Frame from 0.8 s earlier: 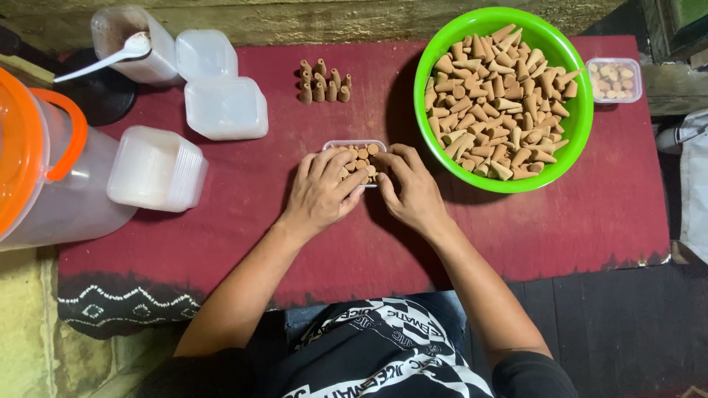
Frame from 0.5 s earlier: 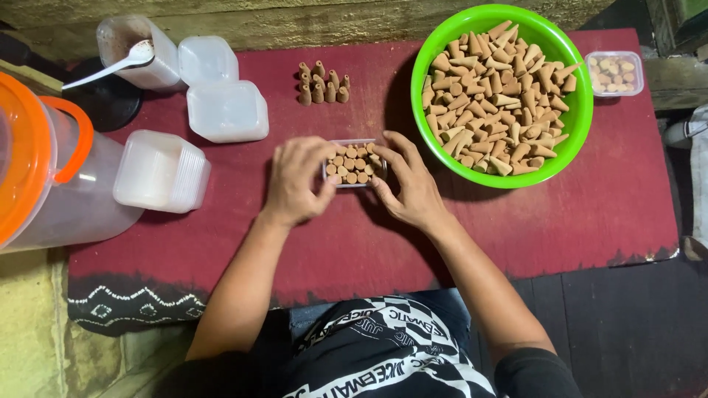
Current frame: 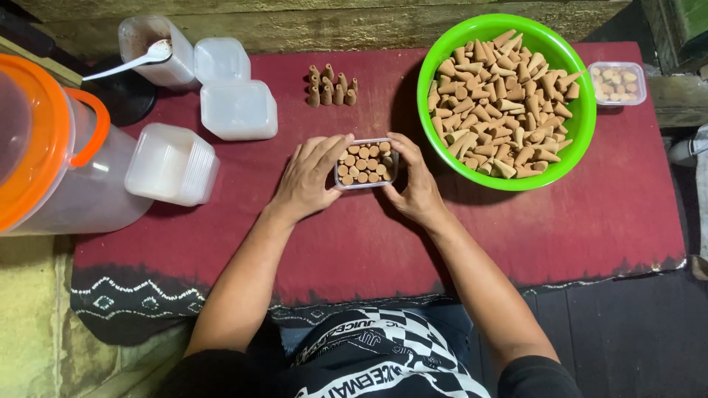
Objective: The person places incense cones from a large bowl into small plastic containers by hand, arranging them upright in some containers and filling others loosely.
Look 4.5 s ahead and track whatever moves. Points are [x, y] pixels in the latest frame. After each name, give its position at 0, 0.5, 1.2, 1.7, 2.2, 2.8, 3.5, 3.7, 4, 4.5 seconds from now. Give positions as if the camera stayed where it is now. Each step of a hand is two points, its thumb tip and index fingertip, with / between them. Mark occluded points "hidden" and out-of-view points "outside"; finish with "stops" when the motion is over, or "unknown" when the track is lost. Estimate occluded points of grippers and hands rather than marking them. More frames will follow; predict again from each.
tan incense cone: hidden hidden hidden hidden hidden hidden [452, 106] [390, 124] [376, 143] [366, 152]
left hand: [340, 186]/[351, 137] [342, 184]/[357, 145] [343, 194]/[355, 147] [342, 196]/[353, 150] [328, 159]/[338, 137] [516, 105]/[517, 93] [446, 93]/[447, 81] [389, 110]/[387, 114] [352, 169]/[355, 145] [351, 202]/[356, 150]
right hand: [377, 178]/[390, 141] [379, 183]/[376, 155] [375, 186]/[373, 148] [375, 187]/[372, 160] [401, 203]/[393, 170] [557, 125]/[549, 110] [461, 121]/[470, 83] [392, 130]/[388, 117] [371, 140]/[367, 127] [365, 152]/[367, 143]

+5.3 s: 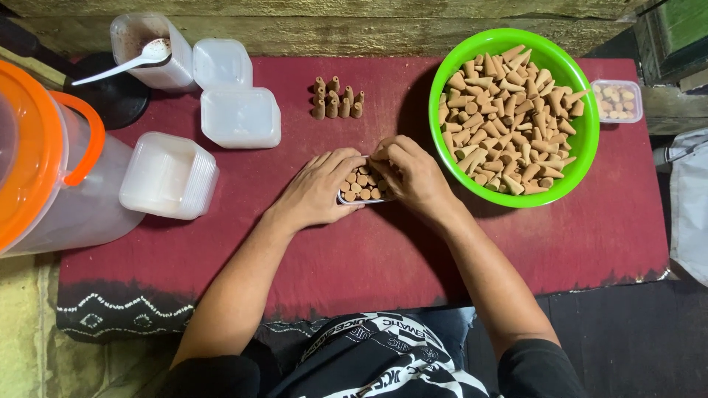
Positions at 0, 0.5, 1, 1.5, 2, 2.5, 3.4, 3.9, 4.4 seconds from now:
small clear plastic container of upright incense cones: [365, 180] [363, 180] [365, 181] [364, 181] [364, 180] [365, 179] [377, 181] [379, 177] [380, 175]
left hand: [359, 211]/[366, 163] [358, 208]/[363, 170] [360, 208]/[365, 161] [358, 208]/[365, 164] [356, 208]/[369, 160] [355, 210]/[368, 160] [363, 201]/[385, 162] [372, 194]/[374, 148] [370, 188]/[371, 150]
right hand: [373, 163]/[375, 161] [372, 161]/[378, 166] [373, 161]/[375, 157] [374, 165]/[377, 166] [379, 169]/[380, 170] [369, 204]/[371, 162] [384, 199]/[396, 146] [390, 185]/[397, 148] [388, 180]/[394, 145]

